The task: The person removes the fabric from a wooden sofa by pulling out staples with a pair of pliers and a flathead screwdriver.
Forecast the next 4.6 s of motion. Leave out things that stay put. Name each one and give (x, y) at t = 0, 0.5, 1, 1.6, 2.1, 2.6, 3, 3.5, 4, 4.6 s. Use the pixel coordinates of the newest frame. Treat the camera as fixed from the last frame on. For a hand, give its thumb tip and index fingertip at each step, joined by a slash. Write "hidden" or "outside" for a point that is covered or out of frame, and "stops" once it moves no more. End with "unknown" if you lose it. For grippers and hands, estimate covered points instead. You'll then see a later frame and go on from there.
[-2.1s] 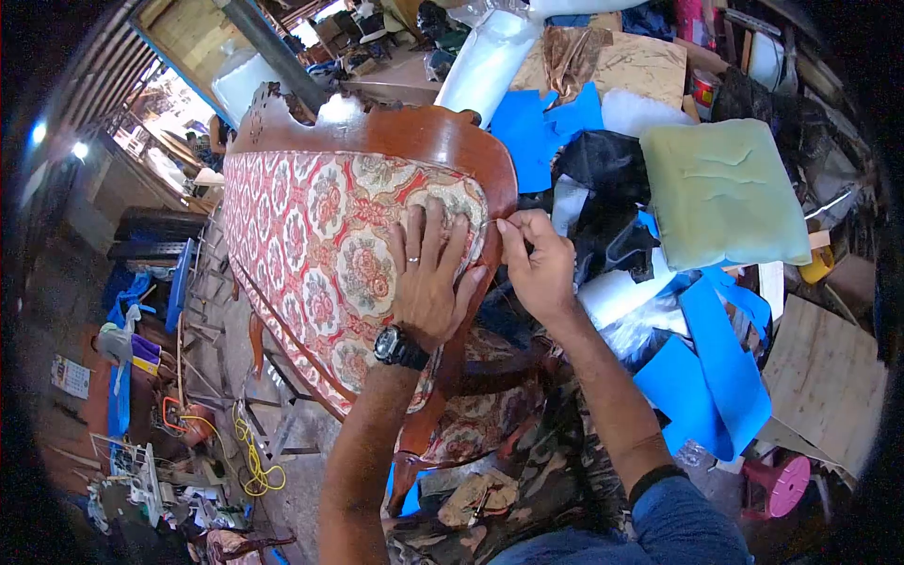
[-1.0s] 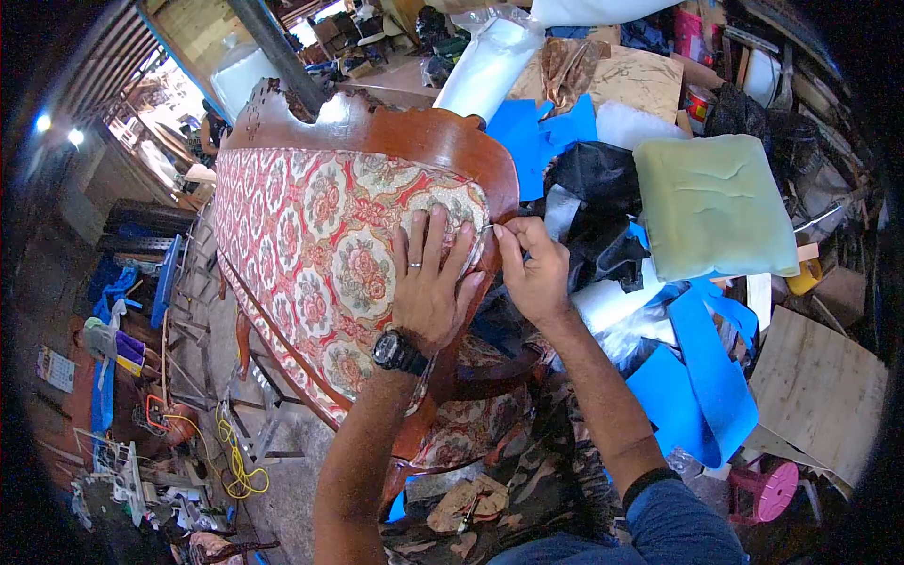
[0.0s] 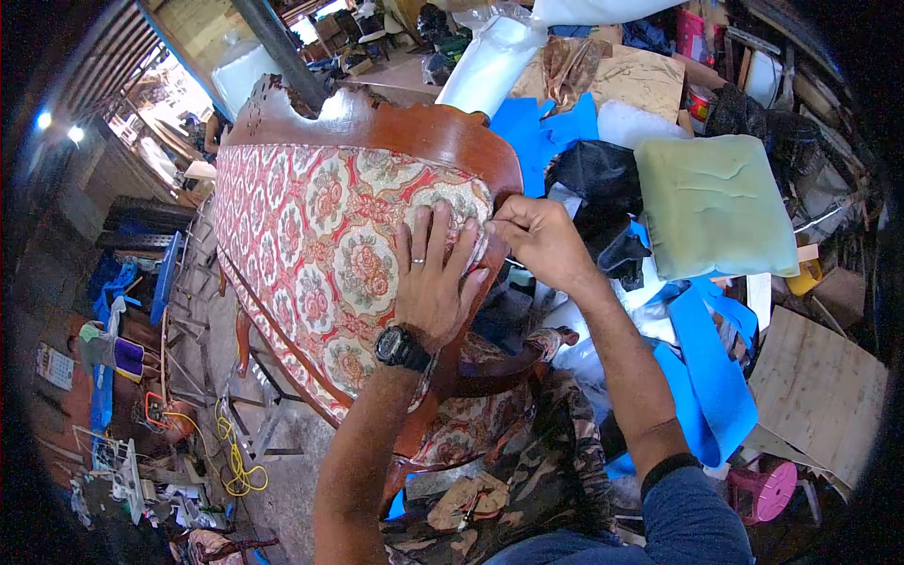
curved needle with thread: (487, 225) (487, 222) (487, 387) hidden hidden hidden (484, 227) (481, 230) (493, 231) (475, 238)
left hand: (480, 270)/(470, 222) (470, 263)/(473, 237) (484, 392)/(497, 392) (525, 432)/(511, 425) (546, 427)/(538, 429) (570, 417)/(560, 421) stops
right hand: (493, 227)/(498, 228) (495, 230)/(498, 219) (504, 408)/(497, 393) (712, 409)/(712, 411) (701, 416)/(703, 420) (543, 259)/(549, 260) (486, 229)/(499, 226) (484, 233)/(495, 228) (492, 237)/(501, 241) (485, 245)/(496, 249)

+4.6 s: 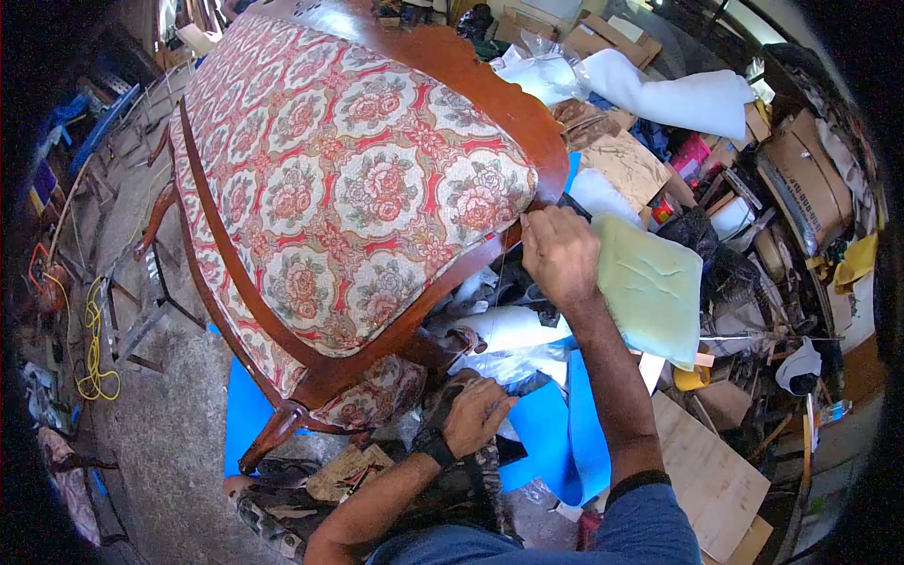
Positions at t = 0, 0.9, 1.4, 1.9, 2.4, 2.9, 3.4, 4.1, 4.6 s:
curved needle with thread: (521, 213) (518, 211) (520, 207) (519, 220) (489, 229) (486, 221) (500, 242) (513, 407) (519, 331)
left hand: (512, 403)/(498, 407) (508, 403)/(497, 405) (507, 402)/(494, 403) (503, 399)/(496, 400) (497, 407)/(492, 402) (508, 445)/(501, 440) (460, 432)/(455, 411) (493, 350)/(510, 323) (394, 442)/(386, 441)
right hand: (526, 223)/(535, 230) (522, 217)/(533, 211) (527, 217)/(529, 210) (520, 225)/(529, 215) (496, 233)/(502, 223) (484, 229)/(494, 223) (505, 247)/(508, 242) (529, 414)/(515, 420) (561, 466)/(563, 465)

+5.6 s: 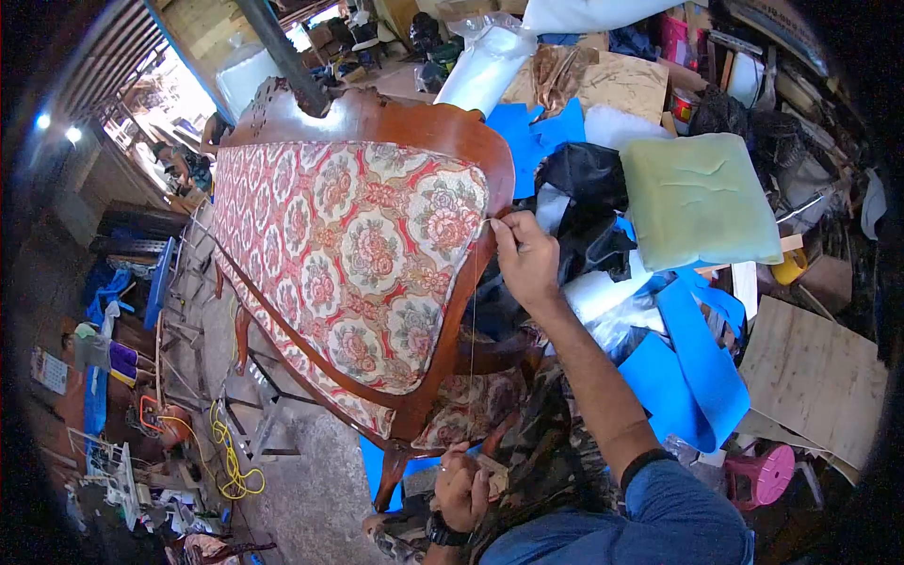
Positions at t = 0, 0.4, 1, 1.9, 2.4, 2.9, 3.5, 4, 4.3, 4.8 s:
curved needle with thread: (489, 219) (489, 216) (486, 218) (483, 218) (486, 216) (463, 241) (497, 369) hidden hidden hidden
left hand: (483, 468)/(481, 477) (480, 464)/(475, 477) (481, 462)/(476, 476) (483, 459)/(478, 473) (488, 455)/(484, 466) (495, 451)/(489, 462) (488, 420)/(483, 404) (511, 423)/(528, 399) (552, 370)/(558, 341) (515, 356)/(517, 350)
right hand: (496, 222)/(505, 227) (493, 221)/(503, 227) (493, 221)/(501, 227) (481, 221)/(491, 229) (493, 221)/(497, 214) (474, 251)/(469, 235) (523, 370)/(510, 365) (661, 470)/(661, 474) (665, 495)/(664, 500) (665, 446)/(668, 448)

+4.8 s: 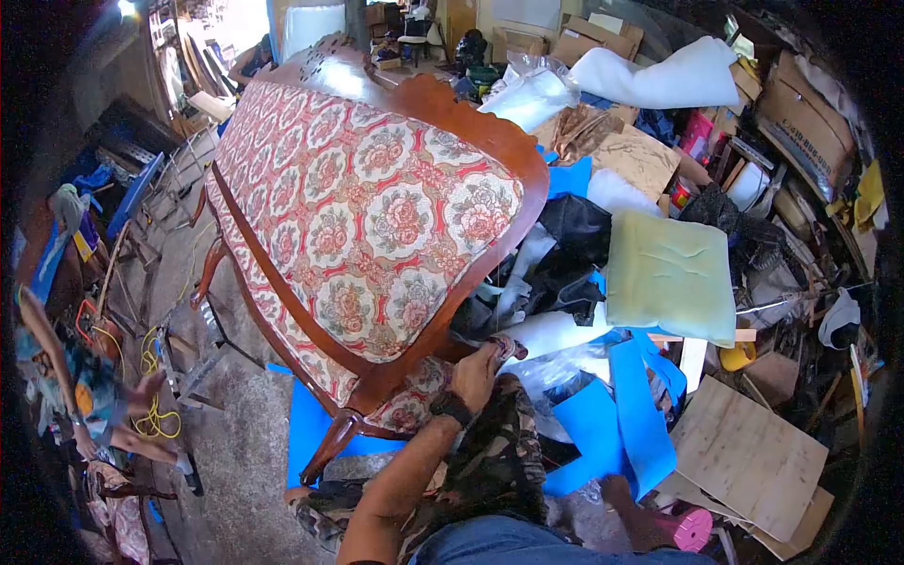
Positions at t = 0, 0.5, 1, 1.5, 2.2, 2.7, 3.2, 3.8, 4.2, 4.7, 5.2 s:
curved needle with thread: hidden (499, 339) (523, 355) (520, 356) (567, 383) (556, 275) (506, 223) (505, 267) (492, 294) (510, 220) (504, 221)
left hand: (495, 353)/(495, 349) (497, 402)/(494, 399) (491, 266)/(468, 217) (487, 279)/(489, 232) (487, 311)/(497, 300) (486, 317)/(494, 304) stops
right hand: (596, 477)/(599, 480) (506, 344)/(498, 352) (523, 357)/(520, 365) (519, 356)/(514, 362) (567, 380)/(565, 384) (556, 278)/(551, 277) (512, 225)/(516, 223) (516, 279)/(511, 276) (506, 314)/(497, 299) (513, 224)/(522, 227) (506, 223)/(517, 226)

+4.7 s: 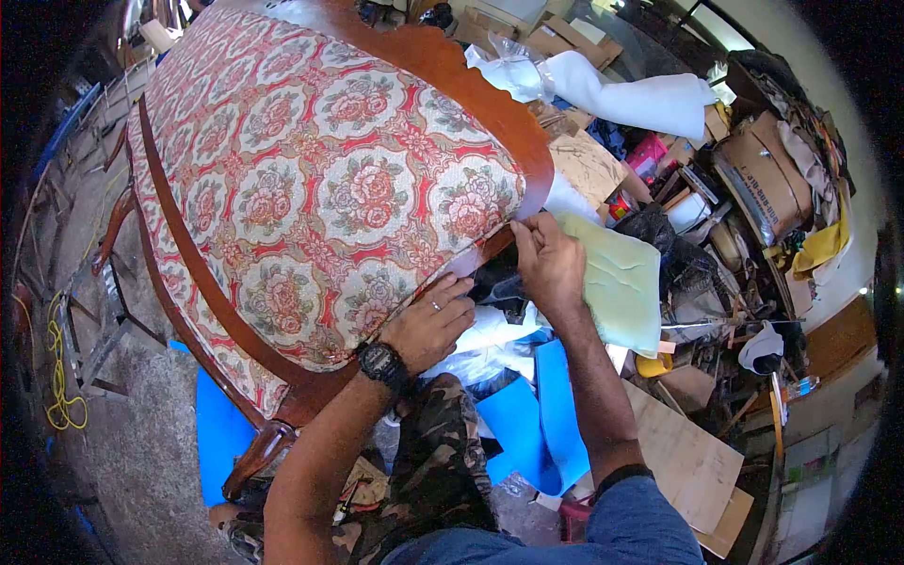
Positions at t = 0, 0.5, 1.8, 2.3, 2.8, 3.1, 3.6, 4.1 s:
right hand: (516, 227)/(523, 232) (505, 224)/(516, 230) (499, 238)/(507, 232) (510, 241)/(512, 233) (502, 237)/(504, 234) (504, 235)/(505, 227) (512, 238)/(512, 227) (498, 232)/(500, 230)

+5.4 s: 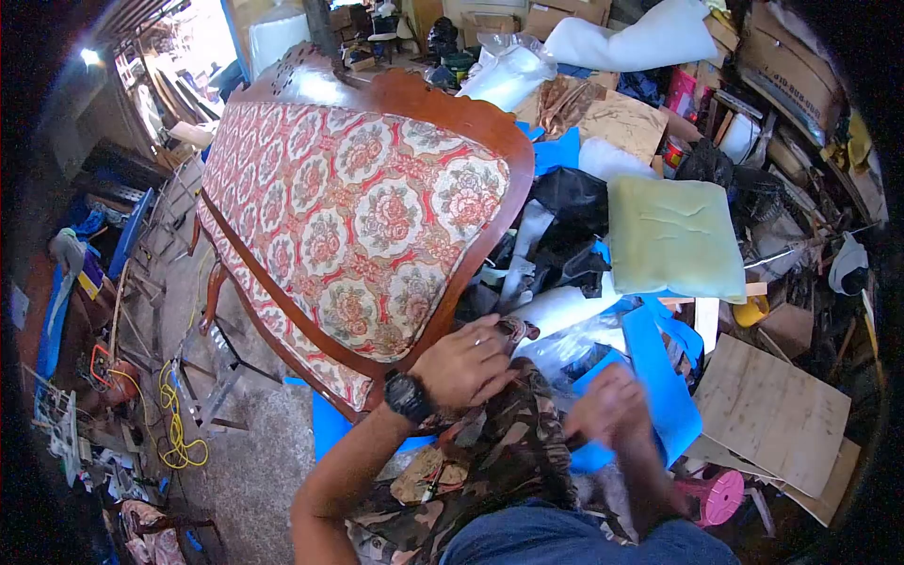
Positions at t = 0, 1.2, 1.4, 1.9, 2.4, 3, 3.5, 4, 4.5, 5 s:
curved needle with thread: hidden (507, 227) (497, 216) (500, 214) (499, 213) (494, 216) (489, 217) (495, 212) (492, 213) (471, 359)
left hand: (506, 374)/(508, 356) (458, 487)/(455, 485) (454, 488)/(453, 485) (449, 487)/(449, 480) (454, 482)/(449, 484) (465, 472)/(461, 474) (475, 471)/(471, 465) (434, 389)/(433, 369) (477, 239)/(482, 229) (464, 359)/(476, 368)
right hand: (600, 393)/(590, 390) (511, 233)/(511, 236) (501, 221)/(508, 226) (500, 219)/(509, 223) (502, 218)/(509, 222) (496, 217)/(496, 224) (489, 222)/(493, 224) (499, 217)/(500, 210) (497, 216)/(499, 208) (482, 371)/(478, 358)

